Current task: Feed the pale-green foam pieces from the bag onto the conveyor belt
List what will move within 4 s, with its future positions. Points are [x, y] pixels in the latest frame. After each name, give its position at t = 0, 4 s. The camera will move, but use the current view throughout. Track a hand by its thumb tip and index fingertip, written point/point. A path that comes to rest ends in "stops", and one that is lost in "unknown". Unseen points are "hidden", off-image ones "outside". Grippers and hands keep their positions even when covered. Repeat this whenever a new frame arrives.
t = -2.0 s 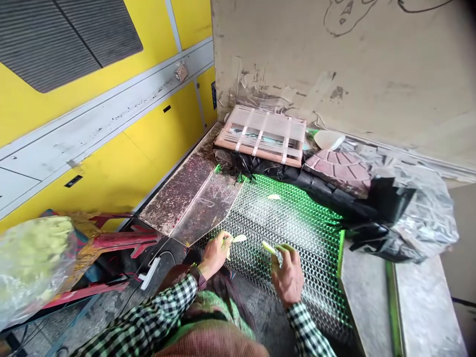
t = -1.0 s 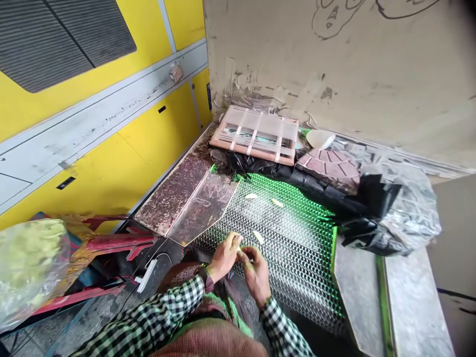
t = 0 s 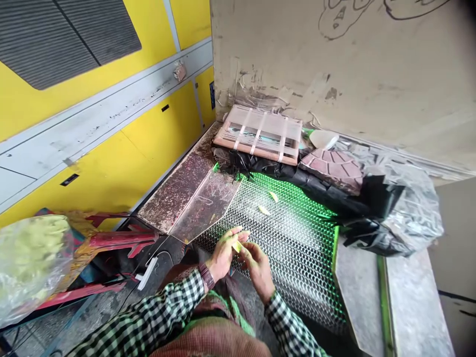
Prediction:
left hand: [240, 235]/[242, 229] [27, 262]/[14, 252]
right hand: [244, 248]/[240, 250] [2, 232]/[12, 235]

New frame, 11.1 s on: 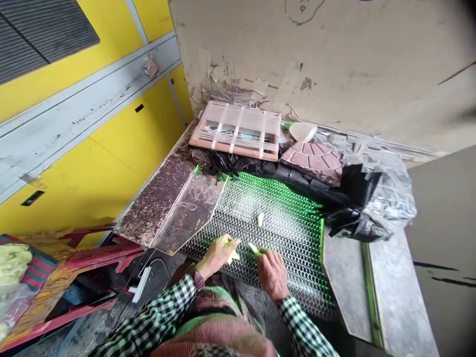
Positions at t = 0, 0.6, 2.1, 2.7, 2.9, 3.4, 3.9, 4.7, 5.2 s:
handful of pale-green foam pieces: [233, 252] [235, 259] [229, 252] [227, 259] [230, 260] [232, 247] [225, 243] hidden hidden
pale-green foam piece: [254, 248] [259, 222] hidden hidden hidden hidden hidden hidden hidden
pale-green foam piece: hidden hidden [246, 244] [251, 214] [251, 214] [251, 214] hidden hidden hidden
pale-green foam piece: hidden hidden hidden [251, 238] [252, 229] [252, 229] [252, 229] hidden hidden
pale-green foam piece: hidden hidden hidden hidden hidden [255, 243] [258, 218] [258, 218] hidden
pale-green foam piece: hidden hidden hidden hidden hidden hidden hidden [251, 242] [256, 218]
left hand: [239, 239]/[235, 248] [240, 241]/[238, 255] [229, 234]/[237, 244] [230, 236]/[239, 245] [237, 238]/[244, 245] [239, 242]/[237, 249] [230, 234]/[232, 241] [226, 231]/[227, 227] [224, 233]/[225, 229]
right hand: [259, 257]/[255, 256] [260, 249]/[257, 248] [251, 252]/[248, 246] [249, 250]/[249, 248] [236, 260]/[231, 261] [255, 244]/[256, 245] [259, 248]/[256, 249] [252, 249]/[253, 247] [254, 245]/[254, 250]

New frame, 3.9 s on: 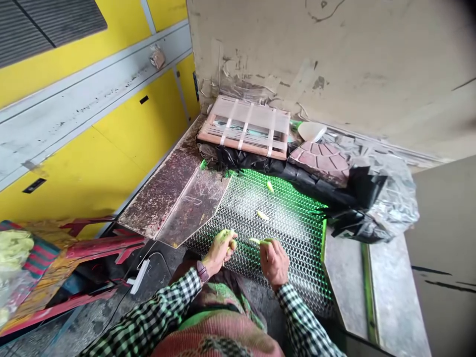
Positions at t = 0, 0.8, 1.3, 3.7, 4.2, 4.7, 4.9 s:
pale-green foam piece: hidden [256, 239] [261, 216] hidden hidden hidden hidden
left hand: [235, 230]/[236, 236] [231, 227]/[232, 222] [229, 228]/[230, 224] outside unknown

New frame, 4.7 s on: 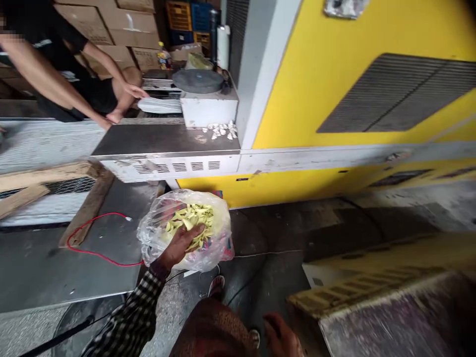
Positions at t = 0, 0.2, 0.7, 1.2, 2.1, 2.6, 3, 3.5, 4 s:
handful of pale-green foam pieces: [194, 235] [259, 289] outside outside outside outside outside outside outside
left hand: [205, 228]/[204, 230] [272, 297]/[259, 297] outside outside outside outside outside outside outside

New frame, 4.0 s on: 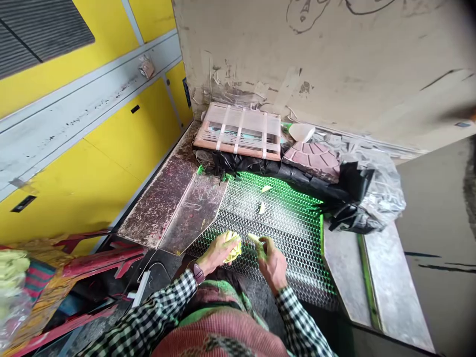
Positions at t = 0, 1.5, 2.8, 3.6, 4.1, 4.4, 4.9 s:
handful of pale-green foam pieces: [233, 247] [234, 251] [230, 248] [231, 260] [227, 251] [235, 251] [232, 252]
pale-green foam piece: hidden hidden hidden hidden [252, 240] [255, 226] [255, 226]
left hand: [242, 238]/[237, 244] [243, 239]/[240, 245] [237, 237]/[233, 244] [242, 252]/[234, 256] [234, 241]/[235, 241] [237, 242]/[238, 238] [238, 243]/[239, 241]
right hand: [254, 242]/[255, 245] [246, 241]/[246, 241] [236, 244]/[238, 247] [242, 244]/[241, 248] [254, 254]/[250, 250] [245, 247]/[243, 249] [250, 243]/[248, 243]

